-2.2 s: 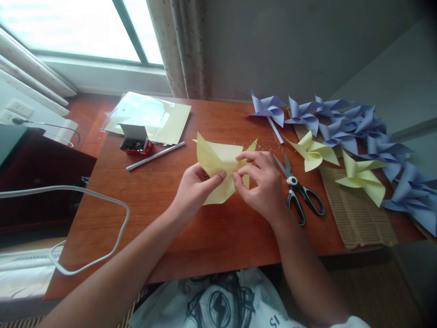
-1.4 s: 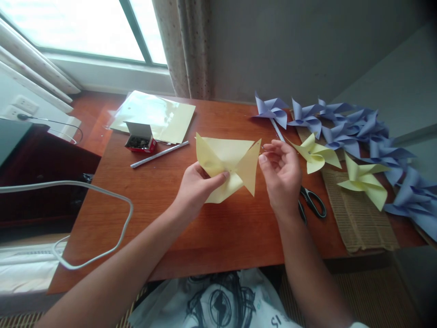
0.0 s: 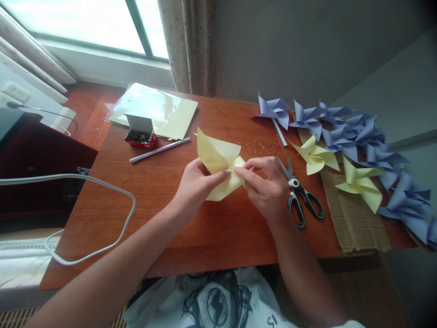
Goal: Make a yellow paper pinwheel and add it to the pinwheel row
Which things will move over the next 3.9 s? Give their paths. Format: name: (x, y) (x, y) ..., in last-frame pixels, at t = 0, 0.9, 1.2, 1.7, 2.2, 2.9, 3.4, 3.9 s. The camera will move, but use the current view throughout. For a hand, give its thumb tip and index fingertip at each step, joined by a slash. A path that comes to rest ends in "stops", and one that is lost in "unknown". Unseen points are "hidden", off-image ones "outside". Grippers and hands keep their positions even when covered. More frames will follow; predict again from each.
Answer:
yellow paper pinwheel: (223, 167) (222, 165) (222, 164) (231, 174) (229, 171) (229, 170) stops
left hand: (235, 173)/(230, 161) (236, 170)/(230, 160) (236, 170)/(228, 161) (235, 180)/(230, 175) (232, 176)/(227, 174) (234, 175)/(229, 167) (232, 173)/(225, 171) (236, 174)/(229, 165)
right hand: (246, 172)/(233, 171) (246, 171)/(231, 170) (247, 176)/(230, 174) (231, 143)/(217, 140) (232, 161)/(233, 155) (241, 166)/(232, 151) (239, 161)/(232, 158) (232, 168)/(228, 158)

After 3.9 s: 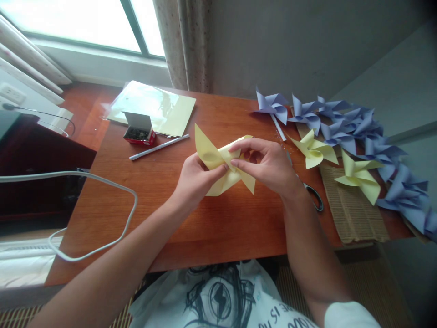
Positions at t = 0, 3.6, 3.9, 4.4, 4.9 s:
yellow paper pinwheel: (225, 164) (208, 175) (216, 158) (217, 155) (215, 154)
small metal thumbtack: hidden hidden hidden (231, 152) (221, 165)
left hand: (235, 168)/(229, 160) (220, 155)/(214, 153) (218, 157)/(215, 153) (221, 155)/(216, 154) (227, 161)/(219, 158)
right hand: (231, 162)/(227, 153) (127, 126)/(138, 130) (217, 108)/(219, 127) (234, 155)/(232, 157) (223, 165)/(225, 174)

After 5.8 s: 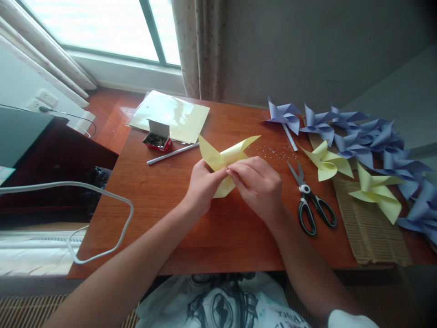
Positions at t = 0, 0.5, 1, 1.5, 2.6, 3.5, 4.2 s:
yellow paper pinwheel: (225, 162) (223, 161) (226, 162) (226, 162) (229, 161) (230, 162) (241, 163)
small metal thumbtack: (227, 169) (225, 167) (228, 167) (232, 165) (235, 165) (237, 164) (239, 162)
left hand: (240, 167)/(234, 160) (237, 166)/(231, 159) (234, 168)/(228, 166) (234, 166)/(228, 163) (238, 166)/(230, 163) (240, 167)/(233, 166) (241, 167)/(245, 160)
right hand: (233, 174)/(226, 172) (231, 175)/(222, 171) (233, 171)/(228, 174) (238, 169)/(233, 171) (236, 166)/(237, 165) (238, 163)/(240, 162) (247, 170)/(240, 163)

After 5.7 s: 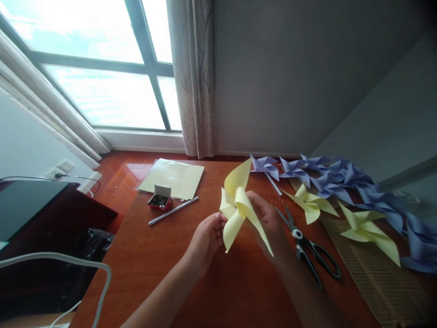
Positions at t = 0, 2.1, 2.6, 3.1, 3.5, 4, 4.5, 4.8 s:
yellow paper pinwheel: (238, 204) (230, 213) (232, 207) (210, 207) (208, 208) (208, 205) (161, 189) (166, 191)
pale purple paper stick: (173, 210) (173, 210) (173, 210) (173, 210) (173, 210) (173, 210) (173, 210) (183, 200)
small metal thumbtack: (236, 205) (227, 214) hidden hidden hidden hidden hidden hidden
right hand: (237, 210)/(238, 211) (227, 225)/(222, 218) (234, 196)/(233, 206) (221, 210)/(219, 216) (217, 212)/(215, 214) (214, 213)/(213, 213) (207, 204)/(203, 199) (186, 213)/(182, 214)

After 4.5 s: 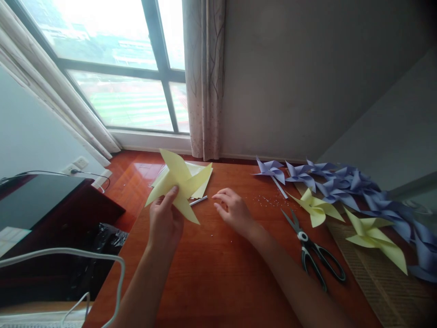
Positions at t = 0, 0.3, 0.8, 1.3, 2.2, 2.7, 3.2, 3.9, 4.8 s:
yellow paper pinwheel: (180, 185) (183, 187) (191, 189) (198, 191) (221, 200) (224, 204) (223, 205) stops
pale purple paper stick: (195, 202) (197, 197) (213, 211) (235, 231) (250, 229) (240, 236) (237, 237) (233, 236) (232, 215)
left hand: (183, 185)/(180, 181) (185, 185)/(184, 181) (192, 188)/(191, 182) (200, 190)/(196, 185) (223, 204)/(222, 204) (225, 210)/(225, 212) (225, 211)/(226, 212) (226, 212)/(228, 214) (234, 215)/(232, 211)
right hand: (218, 202)/(213, 197) (198, 209)/(193, 210) (196, 214)/(196, 210) (229, 217)/(225, 205) (244, 215)/(237, 217) (236, 217)/(232, 224) (234, 218)/(232, 224) (231, 226)/(233, 227) (234, 223)/(234, 227)

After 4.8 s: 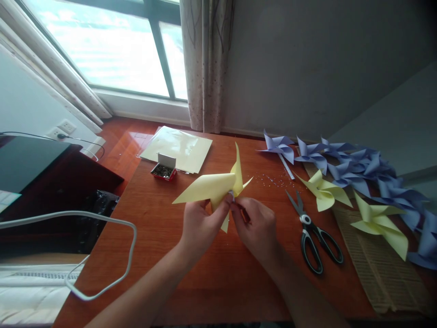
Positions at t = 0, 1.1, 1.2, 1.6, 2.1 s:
yellow paper pinwheel: (223, 187) (240, 175) (238, 175) (234, 177) (213, 185)
pale purple paper stick: (231, 199) (247, 214) (248, 214) (247, 216) (224, 199)
left hand: (232, 197)/(231, 192) (240, 213)/(239, 179) (238, 212)/(238, 179) (235, 209)/(234, 179) (222, 190)/(213, 181)
right hand: (232, 205)/(231, 209) (244, 189)/(234, 186) (245, 189)/(235, 187) (241, 190)/(237, 189) (228, 206)/(225, 199)

